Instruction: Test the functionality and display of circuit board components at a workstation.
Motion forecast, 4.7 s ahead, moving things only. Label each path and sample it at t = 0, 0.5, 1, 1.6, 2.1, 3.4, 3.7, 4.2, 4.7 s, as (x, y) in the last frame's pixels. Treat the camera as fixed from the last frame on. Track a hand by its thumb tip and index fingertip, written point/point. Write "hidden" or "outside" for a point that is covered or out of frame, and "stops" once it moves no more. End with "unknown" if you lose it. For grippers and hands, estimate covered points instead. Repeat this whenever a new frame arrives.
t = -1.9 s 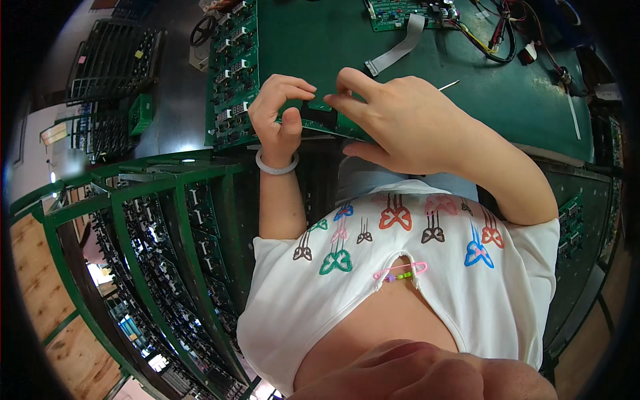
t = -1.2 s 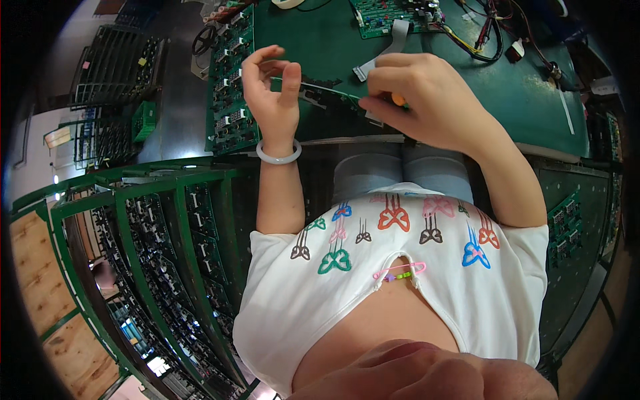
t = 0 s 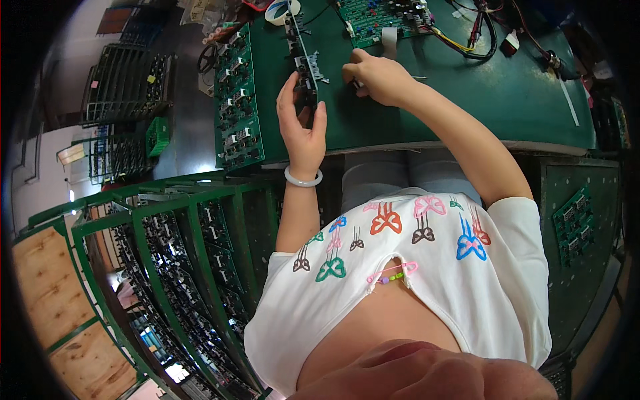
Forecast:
green display circuit board: (302, 58) (324, 73) (329, 71) (329, 71) (357, 58) (331, 89) stops
orange-handled screwdriver: (412, 78) (381, 63) (387, 63) (376, 57) (406, 51) hidden hidden hidden (539, 96)
gray ribbon cable: (389, 48) (391, 35) (394, 33) (393, 32) hidden (388, 57) stops
left hand: (324, 105)/(294, 76) (366, 122)/(331, 99) (373, 123)/(339, 90) (375, 123)/(349, 80) (381, 115)/(353, 59) (308, 136)/(308, 128) (309, 135)/(309, 129) (309, 138)/(310, 130) (302, 140)/(304, 134)
right hand: (363, 89)/(351, 78) (351, 80)/(343, 64) (359, 80)/(341, 64) (353, 79)/(348, 70) (381, 74)/(375, 58) (512, 47)/(513, 32) (512, 45)/(513, 30) (510, 49)/(512, 32) (502, 52)/(507, 38)

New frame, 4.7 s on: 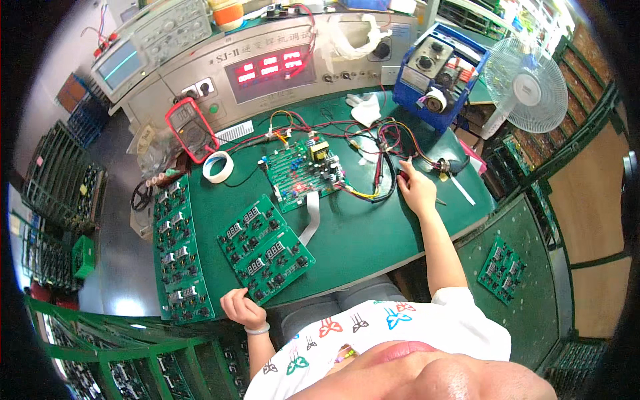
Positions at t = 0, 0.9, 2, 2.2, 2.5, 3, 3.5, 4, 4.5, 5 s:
orange-handled screwdriver: (436, 200) (437, 201) (437, 201) (438, 201) (438, 201) (440, 201) (443, 202) (402, 231) (330, 274) (329, 283)
right hand: (400, 178)/(403, 163) (399, 178)/(402, 163) (399, 178)/(402, 163) (399, 178)/(402, 163) (399, 178)/(402, 164) (400, 177)/(402, 161) (403, 176)/(404, 159) (389, 193)/(389, 193) (362, 261)/(363, 278) (333, 320)/(346, 312)

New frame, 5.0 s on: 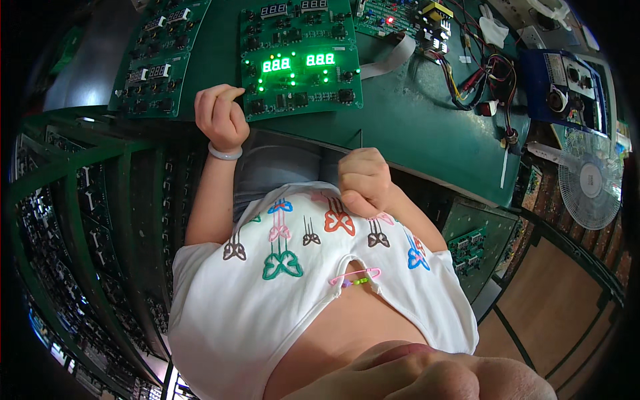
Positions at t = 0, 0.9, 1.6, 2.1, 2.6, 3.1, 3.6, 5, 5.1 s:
orange-handled screwdriver: (361, 145) (377, 129) (369, 100) (363, 96) (427, 34) (399, 38) (399, 40) (391, 108) (384, 111)
right hand: (338, 194)/(354, 192) (343, 126)/(351, 110) (341, 92)/(359, 94) (338, 88)/(363, 91) (433, 26)/(418, 26) (392, 34)/(399, 27) (389, 37)/(393, 30) (380, 94)/(384, 85) (371, 101)/(376, 90)

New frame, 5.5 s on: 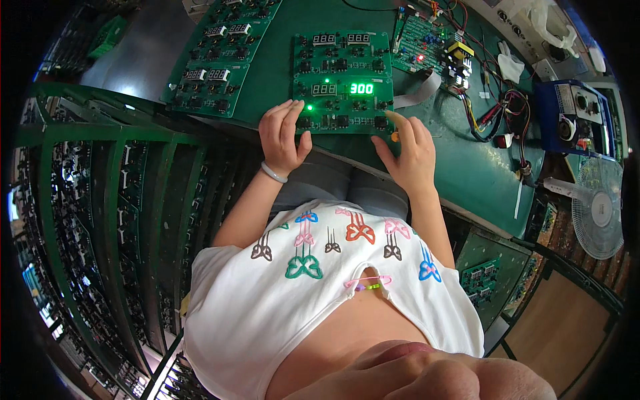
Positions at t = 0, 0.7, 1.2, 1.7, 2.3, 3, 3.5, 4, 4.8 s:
orange-handled screwdriver: (396, 137) (417, 125) (420, 118) (451, 140) (553, 114) hidden hidden (570, 114) hidden
left hand: (310, 129)/(302, 103) (321, 122)/(305, 85) (330, 139)/(333, 102) (325, 138)/(320, 97) (316, 133)/(300, 92) (317, 132)/(309, 103) (315, 132)/(307, 103) (312, 133)/(302, 103) (315, 133)/(300, 100)
right hand: (378, 137)/(390, 113) (365, 137)/(373, 106) (358, 137)/(363, 108) (440, 121)/(445, 112) (550, 108)/(553, 103) (552, 113)/(552, 106) (553, 110)/(553, 105) (568, 103)/(567, 102) (581, 95)/(587, 96)

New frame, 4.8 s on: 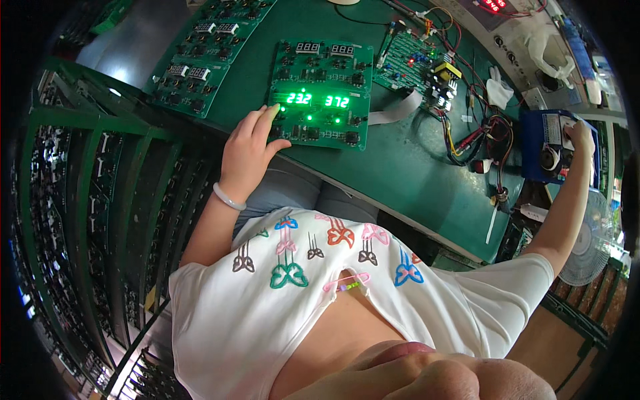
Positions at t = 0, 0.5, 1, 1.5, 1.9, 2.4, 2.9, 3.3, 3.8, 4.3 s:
orange-handled screwdriver: hidden hidden hidden hidden hidden hidden hidden hidden (382, 130) (370, 126)
right hand: (569, 126)/(576, 127) (571, 118)/(573, 119) (574, 120)/(580, 131) (584, 130)/(591, 138) (584, 128)/(585, 128) (588, 132)/(587, 124) (585, 129)/(590, 140) (565, 97)/(571, 109) (363, 123)/(368, 129) (354, 117)/(361, 137)

